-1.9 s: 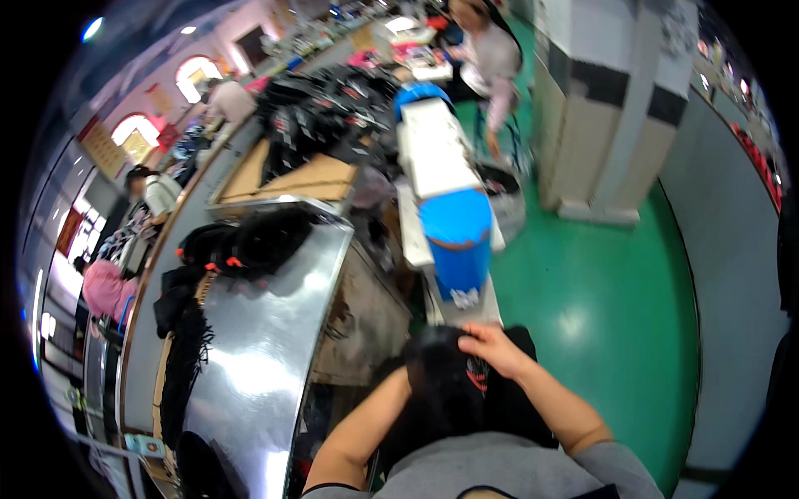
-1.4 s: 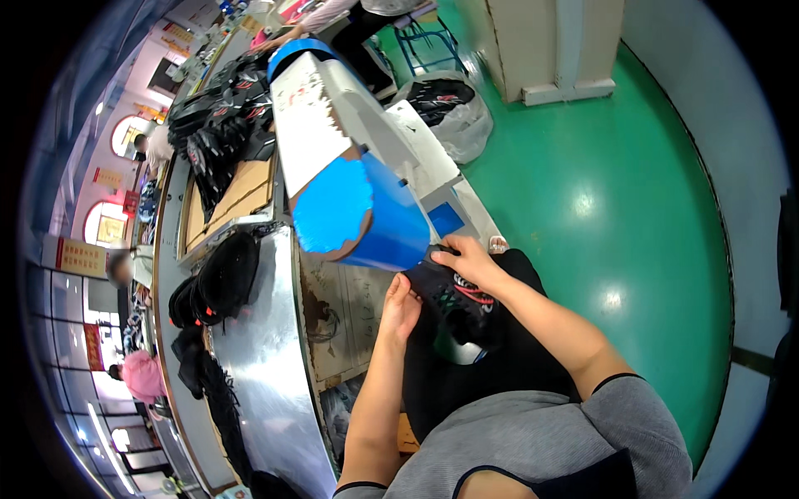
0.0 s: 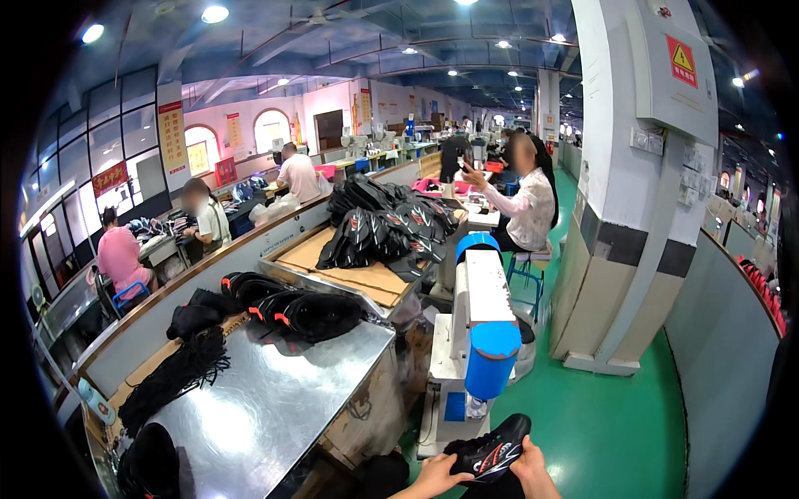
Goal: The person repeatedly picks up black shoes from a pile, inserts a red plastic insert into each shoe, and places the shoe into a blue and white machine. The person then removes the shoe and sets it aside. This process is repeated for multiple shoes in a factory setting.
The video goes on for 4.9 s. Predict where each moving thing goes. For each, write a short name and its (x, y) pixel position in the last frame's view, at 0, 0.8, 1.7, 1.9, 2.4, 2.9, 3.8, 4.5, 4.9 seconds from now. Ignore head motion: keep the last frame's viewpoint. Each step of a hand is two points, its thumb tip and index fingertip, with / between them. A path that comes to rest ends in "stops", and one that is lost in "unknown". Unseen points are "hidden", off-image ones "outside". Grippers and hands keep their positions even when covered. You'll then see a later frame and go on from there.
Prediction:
black shoe upper with red heel tab: (489, 452) (472, 430) (485, 426) (456, 438) (437, 419) (467, 409) (478, 416) (223, 400) (156, 456)
left hand: (471, 479)/(460, 461) (442, 409)/(441, 411) (452, 407)/(450, 396) (396, 420)/(412, 434) (435, 437)/(437, 426) (458, 425)/(458, 420) (456, 406)/(457, 402) (236, 454)/(239, 443) (201, 460)/(193, 450)
right hand: (525, 437)/(515, 432) (461, 427)/(461, 426) (479, 421)/(475, 424) (465, 444)/(464, 446) (468, 428)/(463, 427) (472, 419)/(470, 424) (480, 412)/(478, 412) (400, 437)/(394, 434) (386, 447)/(381, 446)

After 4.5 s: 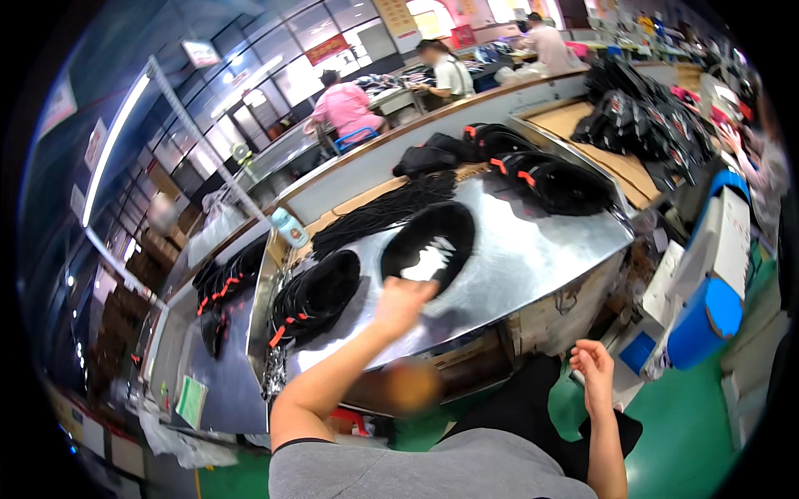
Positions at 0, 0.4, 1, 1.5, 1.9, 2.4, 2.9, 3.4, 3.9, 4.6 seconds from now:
black shoe upper with red heel tab: (428, 247) (327, 287) (334, 279) stops
black shoe upper with red heel tab: (571, 188) (571, 188) (571, 188) (565, 231) (565, 243) (595, 285) (607, 260) (599, 340) (590, 391) (614, 396)
black shoe upper with red heel tab: (527, 171) (527, 171) (527, 171) (529, 208) (527, 232) (560, 294) (544, 266) (509, 238) (523, 235) (523, 235)
black shoe upper with red heel tab: (503, 143) (503, 143) (503, 143) (507, 189) (499, 211) (506, 202) stops
black shoe upper with red heel tab: (482, 136) (482, 136) (482, 136) (482, 175) (477, 196) (473, 205) (473, 205) (473, 205) hidden hidden
left hand: (415, 303)/(425, 293) (374, 298)/(370, 287) (479, 154)/(473, 122) (480, 206)/(479, 170) (470, 245)/(455, 211) (555, 287)/(555, 268) (536, 244)/(541, 229) (557, 251)/(560, 228) (597, 346)/(606, 346) (629, 362)/(632, 356)
right hand: (579, 352)/(575, 345) (560, 354)/(555, 350) (552, 222)/(562, 207) (525, 210)/(545, 208) (548, 251)/(557, 245) (581, 298)/(594, 283) (594, 288)/(602, 273) (604, 371)/(610, 345) (634, 400)/(624, 381) (651, 371)/(643, 376)

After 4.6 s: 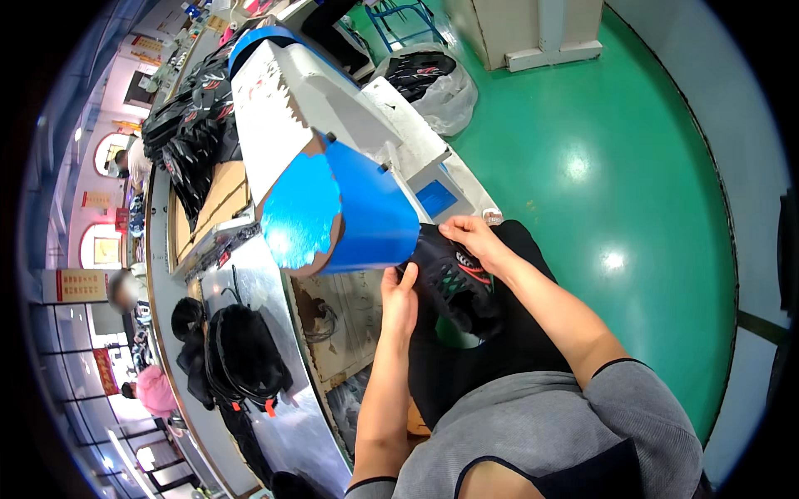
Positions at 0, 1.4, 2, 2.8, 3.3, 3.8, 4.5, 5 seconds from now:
black shoe upper with red heel tab: (454, 282) (468, 298) (432, 274) (438, 272) (406, 326) (403, 281) (415, 269) (415, 289)
left hand: (415, 263)/(412, 250) (451, 337)/(430, 324) (379, 244)/(378, 232) (378, 236)/(377, 227) (356, 320)/(386, 304) (412, 305)/(402, 281) (379, 236)/(385, 232) (425, 304)/(404, 283)
right hand: (442, 227)/(443, 239) (506, 245)/(505, 230) (419, 253)/(425, 249) (431, 248)/(431, 254) (433, 322)/(426, 315) (418, 274)/(418, 260) (424, 239)/(425, 236) (452, 285)/(438, 270)

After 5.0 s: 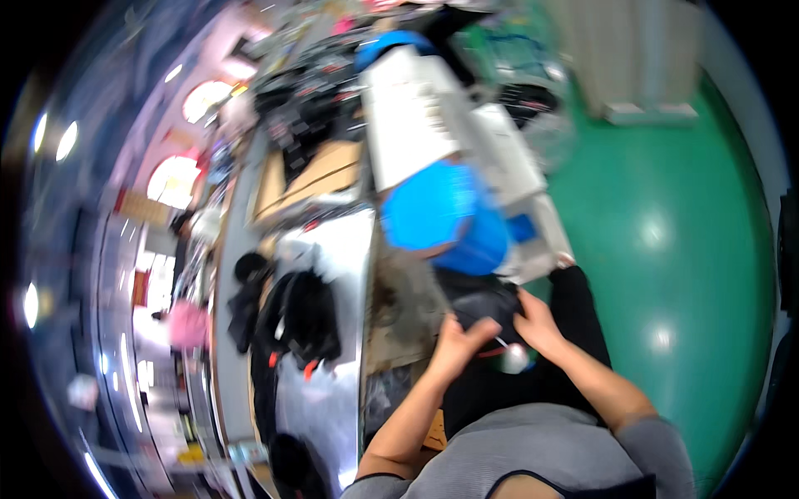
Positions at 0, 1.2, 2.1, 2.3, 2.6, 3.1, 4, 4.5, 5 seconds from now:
black shoe upper with red heel tab: (481, 306) (288, 446) stops
black shoe upper with red heel tab: (311, 318) (323, 342) (516, 312) (510, 310) (522, 307) (486, 351) (508, 324) (503, 296) (509, 293)
left hand: (488, 320)/(474, 297) (321, 379)/(327, 366) (478, 278)/(483, 277) (475, 276)/(482, 272) (477, 277)/(488, 267) (459, 313)/(466, 305) (481, 326)/(471, 312) (477, 253)/(479, 250) (459, 250)/(457, 239)
right hand: (514, 311)/(506, 294) (342, 343)/(337, 325) (518, 268)/(519, 276) (523, 264)/(521, 275) (517, 256)/(518, 266) (504, 307)/(505, 314) (510, 328)/(506, 309) (501, 271)/(503, 270) (516, 273)/(513, 279)

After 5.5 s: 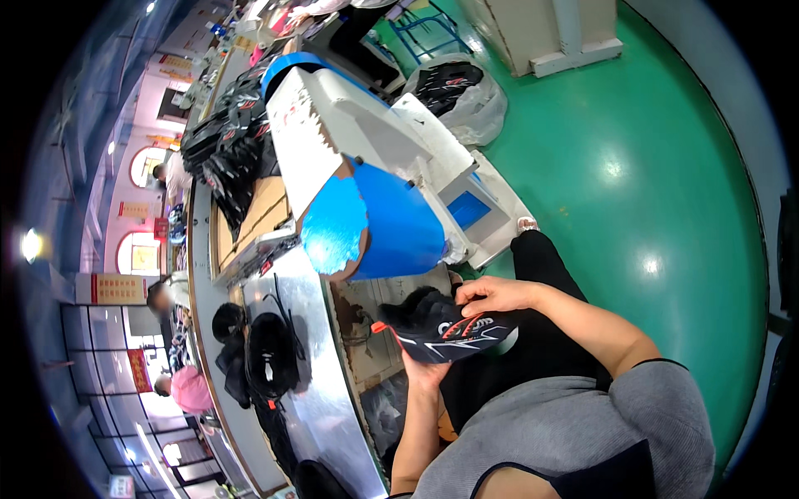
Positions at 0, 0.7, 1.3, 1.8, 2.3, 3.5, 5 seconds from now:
black shoe upper with red heel tab: (447, 329) (444, 289) (460, 281) (304, 397) (315, 486) (311, 476) (311, 476)
black shoe upper with red heel tab: (272, 356) (272, 356) (272, 356) (272, 356) (272, 356) (436, 334) (482, 305)
left hand: (402, 326)/(429, 312) (434, 279)/(424, 267) (430, 266)/(425, 257) (375, 416)/(352, 403) (342, 465)/(331, 461) (382, 332)/(393, 318) (435, 286)/(448, 275)
right hand: (466, 316)/(459, 313) (448, 270)/(449, 260) (453, 251)/(453, 246) (400, 353)/(390, 346) (311, 365)/(295, 347) (439, 331)/(421, 300) (463, 251)/(468, 259)

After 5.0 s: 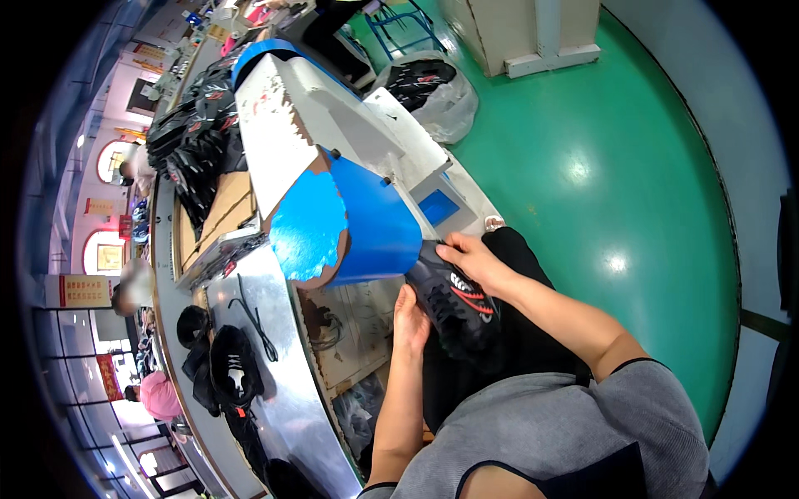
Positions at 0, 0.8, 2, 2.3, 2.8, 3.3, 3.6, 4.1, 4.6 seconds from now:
black shoe upper with red heel tab: (454, 303) (462, 312) (446, 293) (421, 350) (402, 285) (420, 287) (420, 280) (432, 270) (267, 387)
left hand: (406, 284)/(419, 273) (446, 346)/(432, 345) (357, 281)/(368, 267) (367, 330)/(399, 318) (406, 292)/(395, 270) (401, 272)/(395, 259) (379, 251)/(385, 245) (423, 270)/(409, 252) (324, 418)/(305, 409)
right hand: (436, 248)/(441, 257) (493, 259)/(487, 256) (451, 269)/(451, 270) (450, 335)/(438, 333) (422, 269)/(422, 257) (426, 266)/(429, 258) (422, 250)/(426, 248) (440, 252)/(441, 244) (375, 329)/(368, 326)

